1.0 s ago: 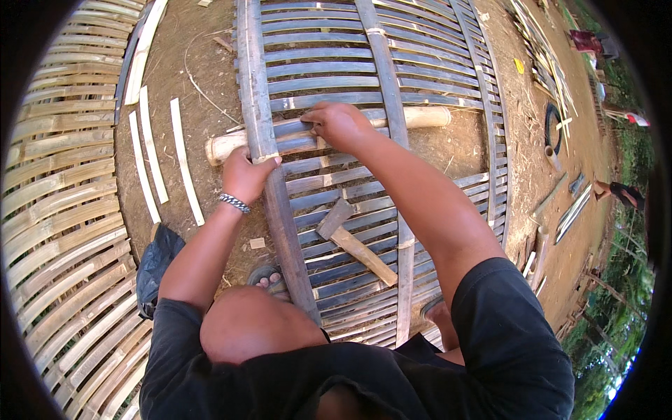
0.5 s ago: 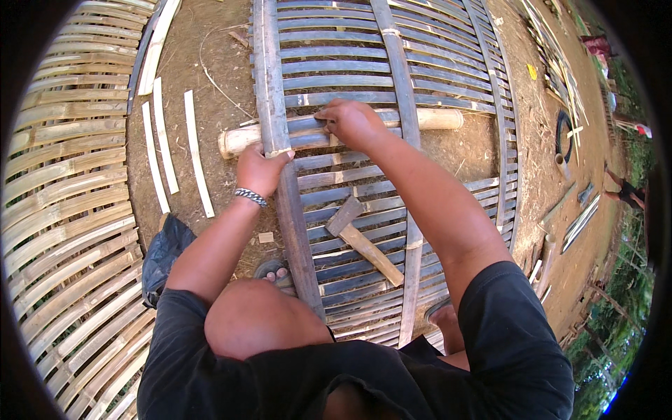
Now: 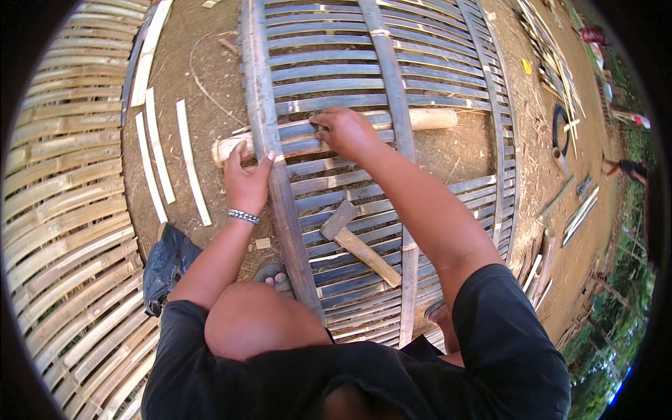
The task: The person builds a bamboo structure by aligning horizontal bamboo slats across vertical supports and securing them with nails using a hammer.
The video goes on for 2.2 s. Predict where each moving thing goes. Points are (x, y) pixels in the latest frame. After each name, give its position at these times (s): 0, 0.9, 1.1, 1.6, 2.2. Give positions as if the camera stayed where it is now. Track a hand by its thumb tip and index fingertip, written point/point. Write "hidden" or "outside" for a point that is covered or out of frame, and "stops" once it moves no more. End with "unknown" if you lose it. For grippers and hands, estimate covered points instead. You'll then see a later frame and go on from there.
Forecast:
short gray bamboo slat: (317, 126) (331, 124) stops
right hand: (321, 134)/(314, 120) (390, 119)/(404, 119) stops

